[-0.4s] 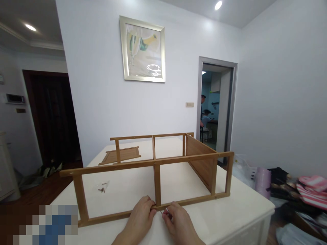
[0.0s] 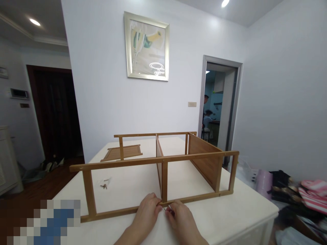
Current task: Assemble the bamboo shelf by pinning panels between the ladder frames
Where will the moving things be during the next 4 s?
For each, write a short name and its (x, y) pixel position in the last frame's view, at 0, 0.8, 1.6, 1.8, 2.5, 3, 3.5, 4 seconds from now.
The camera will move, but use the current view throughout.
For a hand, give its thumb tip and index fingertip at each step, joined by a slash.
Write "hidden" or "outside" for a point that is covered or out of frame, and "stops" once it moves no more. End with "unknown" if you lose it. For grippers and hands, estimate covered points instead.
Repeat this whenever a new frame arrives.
small metal hex key: (166, 209) (168, 205) (168, 206) (169, 205) (170, 205) (170, 204) (171, 204) (171, 206)
left hand: (158, 205)/(161, 208) (159, 206)/(160, 177) (160, 206)/(164, 192) (160, 206)/(164, 189) (164, 190)/(166, 189) stops
right hand: (171, 210)/(167, 215) (171, 208)/(167, 209) stops

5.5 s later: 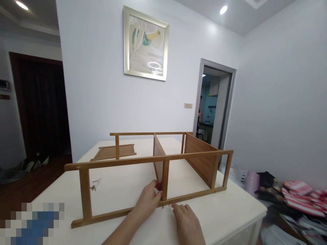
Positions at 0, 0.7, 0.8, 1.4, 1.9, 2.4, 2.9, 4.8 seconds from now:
left hand: (159, 192)/(161, 189) (168, 191)/(164, 187) stops
right hand: (182, 212)/(173, 206) (178, 211)/(174, 212) (178, 212)/(174, 213) (175, 214)/(171, 219) (174, 212)/(170, 219) (173, 215)/(166, 216) (169, 222)/(164, 216) unknown

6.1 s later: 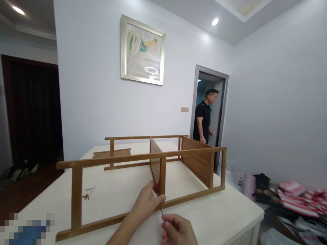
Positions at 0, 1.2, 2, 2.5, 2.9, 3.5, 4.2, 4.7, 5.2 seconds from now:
right hand: (165, 219)/(161, 218) (164, 216)/(162, 218) (167, 222)/(161, 216) (160, 224)/(159, 222) (165, 216)/(165, 215) (165, 220)/(162, 215) (162, 221)/(159, 215) (164, 216)/(166, 217) (169, 220)/(165, 224)

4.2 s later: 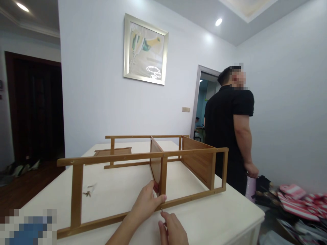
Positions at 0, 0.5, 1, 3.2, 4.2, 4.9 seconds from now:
small metal hex key: (163, 214) (164, 218) (163, 214) (172, 208) (173, 167) (173, 167)
left hand: (164, 195)/(159, 191) (164, 195)/(160, 191) (164, 195)/(159, 191) (165, 203)/(161, 197) (166, 206)/(163, 199) (167, 168)/(162, 164)
right hand: (163, 221)/(159, 214) (164, 215)/(167, 216) (169, 220)/(165, 224) (174, 213)/(173, 216) (180, 174)/(174, 166) (178, 176)/(173, 167)

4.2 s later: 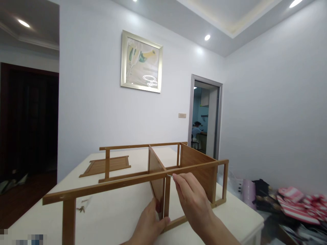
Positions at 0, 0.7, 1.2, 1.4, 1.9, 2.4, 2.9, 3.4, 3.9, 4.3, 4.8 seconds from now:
left hand: (165, 218)/(161, 210) (165, 177)/(159, 173) (163, 175)/(160, 174) (163, 175)/(160, 173) stops
right hand: (178, 183)/(172, 175) (176, 185)/(170, 177) (169, 198)/(164, 189) (168, 189)/(163, 187) (174, 189)/(168, 195) (174, 188)/(169, 195) (171, 178)/(172, 190) (173, 190)/(165, 188) (172, 190)/(169, 189) (171, 190)/(168, 189) unknown

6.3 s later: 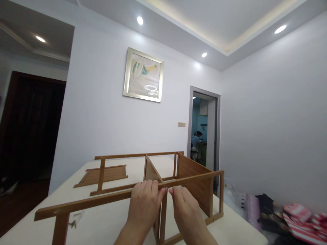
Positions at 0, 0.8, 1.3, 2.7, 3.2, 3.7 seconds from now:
bamboo shelf frame with panels: (154, 192) (154, 192) (154, 192) (156, 190) (165, 182) (168, 185)
small metal hex key: (169, 189) (165, 189) (167, 190) (182, 222) (191, 199) hidden
right hand: (172, 194)/(170, 200) (171, 200)/(166, 202) (168, 191)/(166, 203) (188, 226)/(184, 227) (193, 199)/(192, 202) (204, 194)/(201, 199)

